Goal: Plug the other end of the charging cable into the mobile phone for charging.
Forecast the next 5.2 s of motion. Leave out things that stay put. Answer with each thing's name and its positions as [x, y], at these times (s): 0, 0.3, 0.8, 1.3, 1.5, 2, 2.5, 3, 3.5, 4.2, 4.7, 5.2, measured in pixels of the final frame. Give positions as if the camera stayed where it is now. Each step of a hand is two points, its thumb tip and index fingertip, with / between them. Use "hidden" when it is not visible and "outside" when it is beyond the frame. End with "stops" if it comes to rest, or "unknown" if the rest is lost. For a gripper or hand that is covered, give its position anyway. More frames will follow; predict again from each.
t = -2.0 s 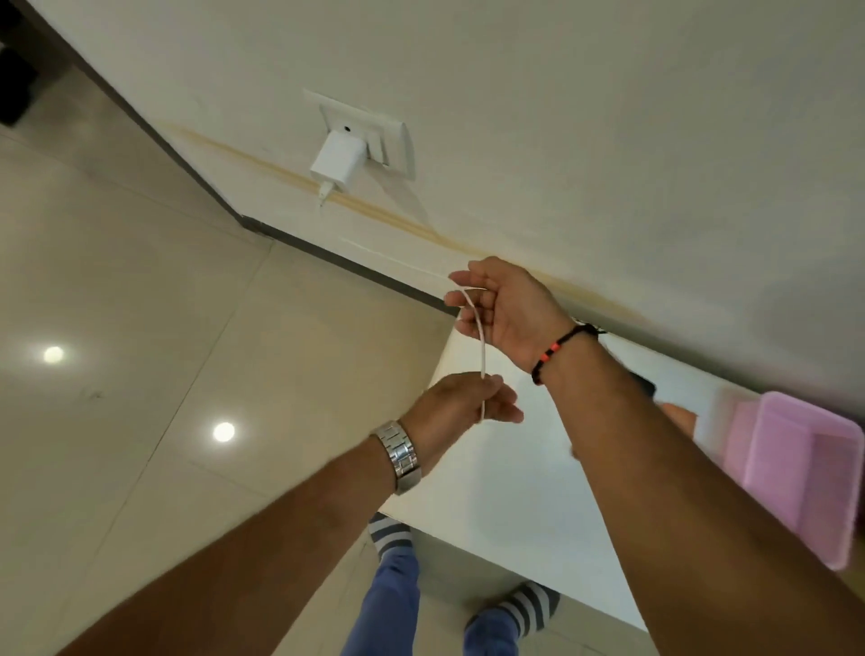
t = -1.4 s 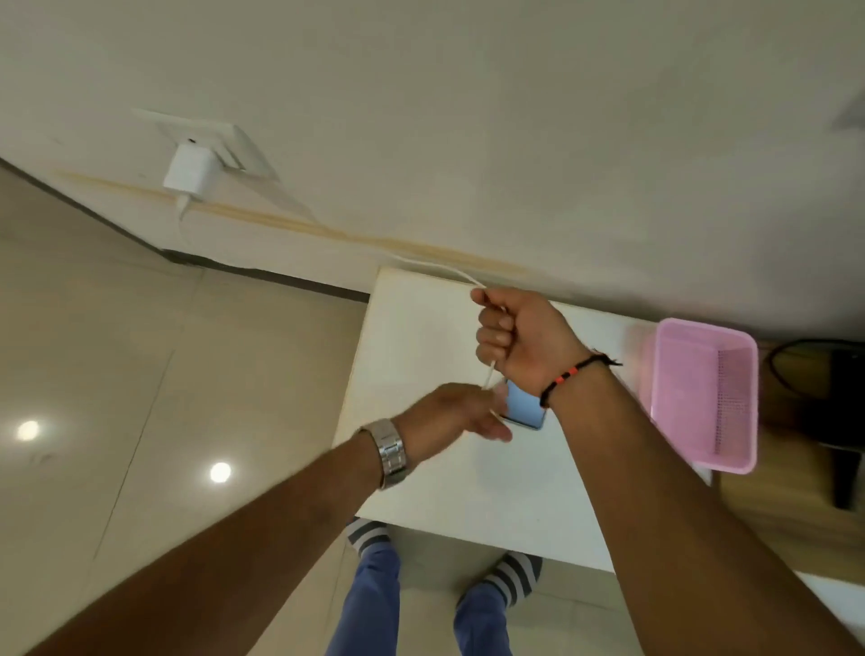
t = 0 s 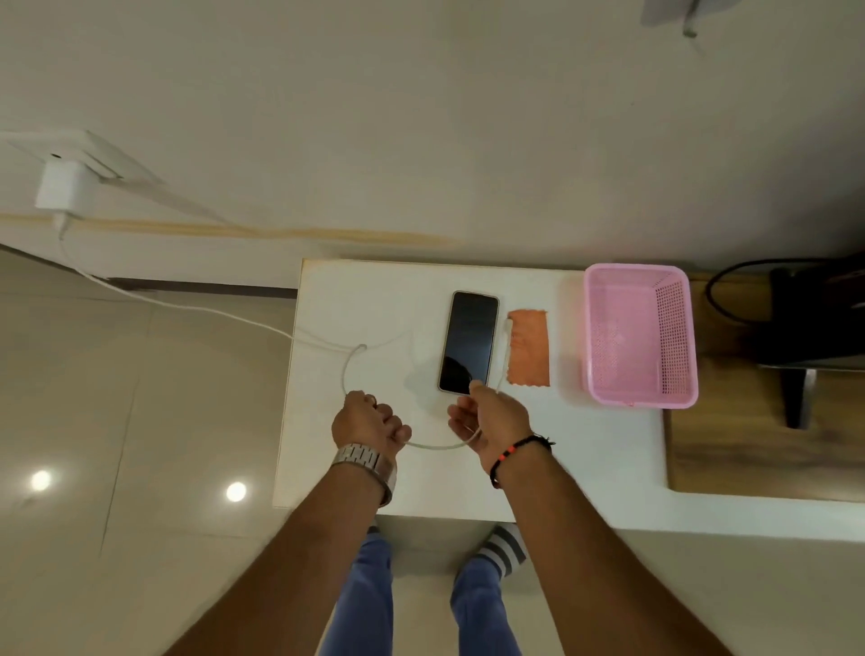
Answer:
white charging cable: [354, 352] [352, 363] [360, 333] [356, 332] [331, 329] [321, 339] [313, 343] [293, 348] [286, 352] [276, 383] stops
black smartphone: [468, 342] [468, 342] [471, 342] [436, 306] [423, 280] [419, 273] [413, 258] [378, 274] [368, 279] [381, 344] [391, 333] [391, 330]
left hand: [369, 405]/[375, 407] [382, 419]/[312, 370] [463, 352]/[445, 350] [430, 310]/[430, 314] [422, 286]/[420, 289] [422, 280]/[420, 281] [410, 267]/[413, 268] [379, 281]/[380, 281] [370, 287]/[376, 289] [357, 354]/[366, 353] [370, 342]/[365, 333] [370, 337]/[363, 332]
right hand: [470, 384]/[463, 394] [507, 338]/[491, 335] [502, 361]/[495, 372] [520, 329]/[501, 320] [499, 318]/[478, 314] [458, 307]/[438, 316] [446, 308]/[429, 324] [420, 323]/[404, 347] [410, 335]/[392, 354] [399, 359]/[400, 342] [405, 343]/[413, 331] [405, 335]/[414, 328]

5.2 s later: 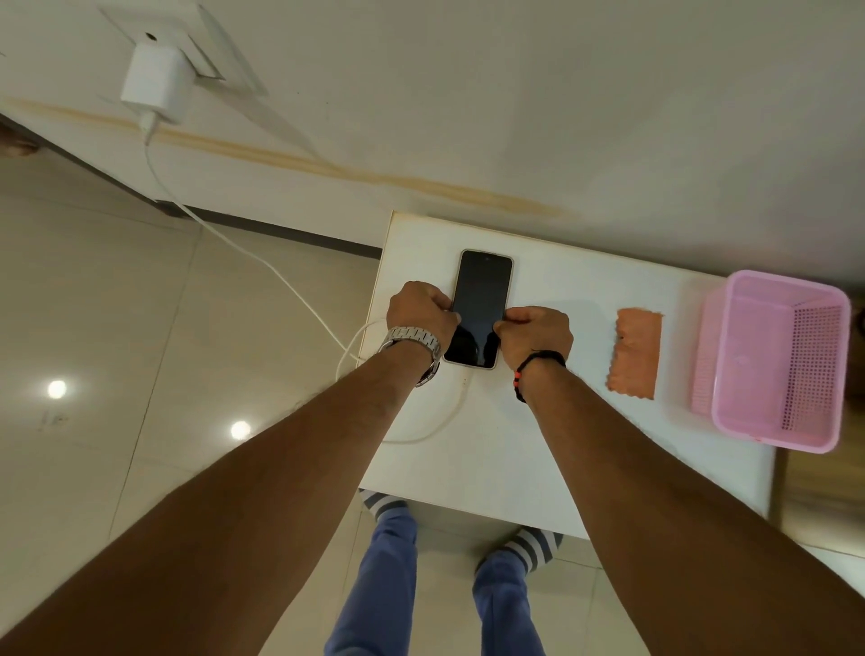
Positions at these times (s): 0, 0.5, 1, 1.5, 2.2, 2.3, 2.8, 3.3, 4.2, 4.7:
white charging cable: [349, 353] [349, 353] [349, 353] [329, 353] [327, 344] [329, 345] [324, 344] [316, 347] stops
black smartphone: [478, 308] [491, 273] stops
left hand: [458, 314]/[450, 307] [347, 239]/[360, 257] [44, 66]/[85, 99] [143, 66]/[177, 95] [144, 70]/[184, 97] [147, 71]/[186, 96] [152, 72]/[188, 95] [103, 94]/[124, 118] [122, 114]/[123, 59] [122, 117]/[118, 56]
right hand: [499, 318]/[508, 311] [400, 247]/[403, 242] [175, 149]/[177, 154] [130, 122]/[166, 137] [141, 145]/[183, 123] [142, 140]/[184, 124] [150, 140]/[179, 127] [229, 140]/[229, 145] [246, 155]/[218, 80] [237, 162]/[233, 100]

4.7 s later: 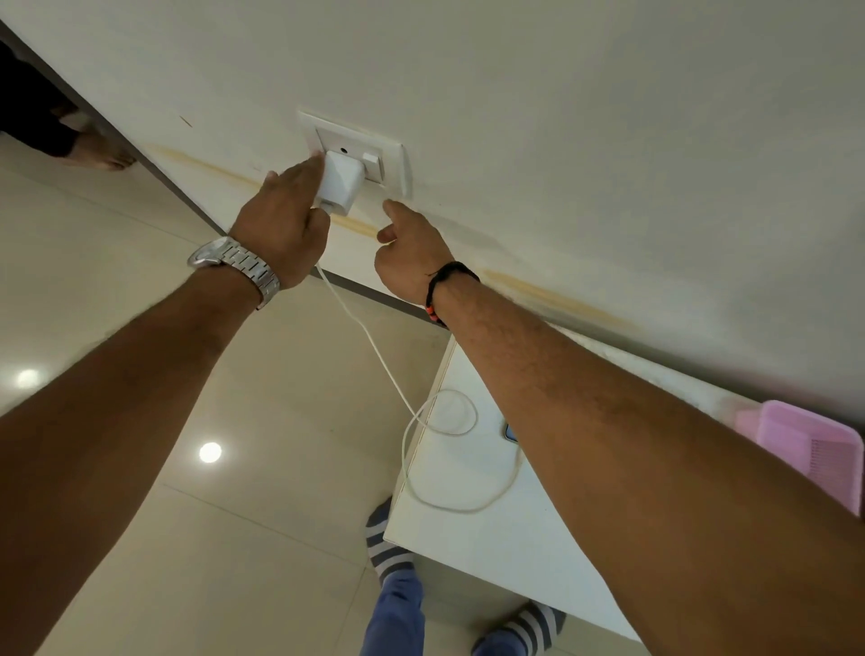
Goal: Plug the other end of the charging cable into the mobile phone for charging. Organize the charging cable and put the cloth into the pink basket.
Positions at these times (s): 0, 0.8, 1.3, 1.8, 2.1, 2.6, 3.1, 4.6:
white charging cable: [415, 418] [415, 418] [415, 418] [438, 439] [423, 479] [428, 484] [429, 483] [449, 490]
left hand: [315, 210]/[313, 158] [475, 385]/[482, 368] [490, 510]/[475, 494] [490, 520]/[476, 510] [456, 584]/[446, 565] [432, 640]/[446, 611] [461, 585]/[461, 566] [497, 569]/[479, 556]
right hand: [390, 255]/[391, 203] [542, 409]/[531, 400] [529, 491]/[527, 492] [501, 482]/[501, 495] [505, 487]/[506, 496] [509, 485]/[510, 493] [505, 504]/[509, 511] [500, 499]/[509, 506]

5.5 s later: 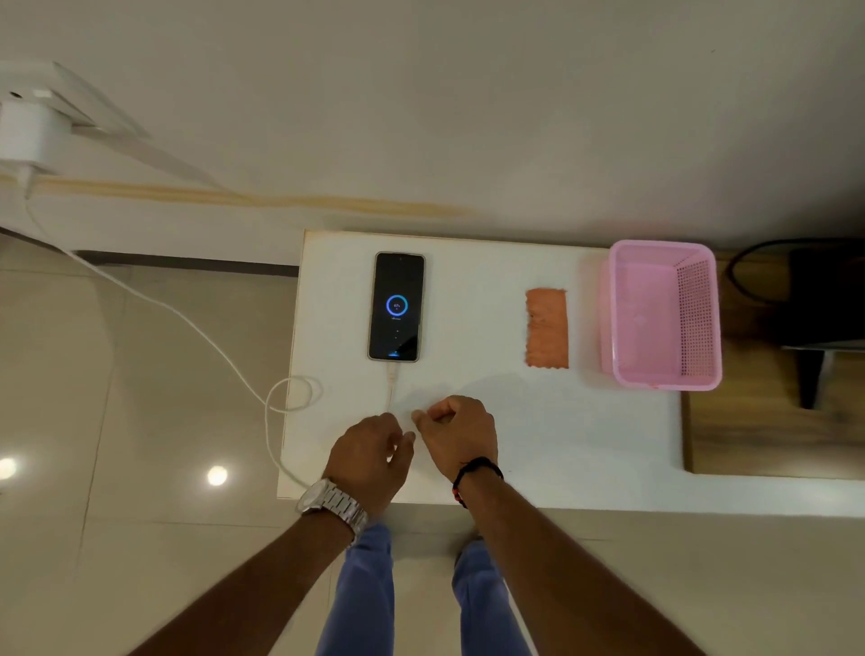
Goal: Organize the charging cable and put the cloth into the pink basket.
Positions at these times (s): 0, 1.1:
left hand: [409, 435]/[395, 448] [549, 305]/[544, 304]
right hand: [415, 405]/[425, 416] [564, 365]/[562, 365]

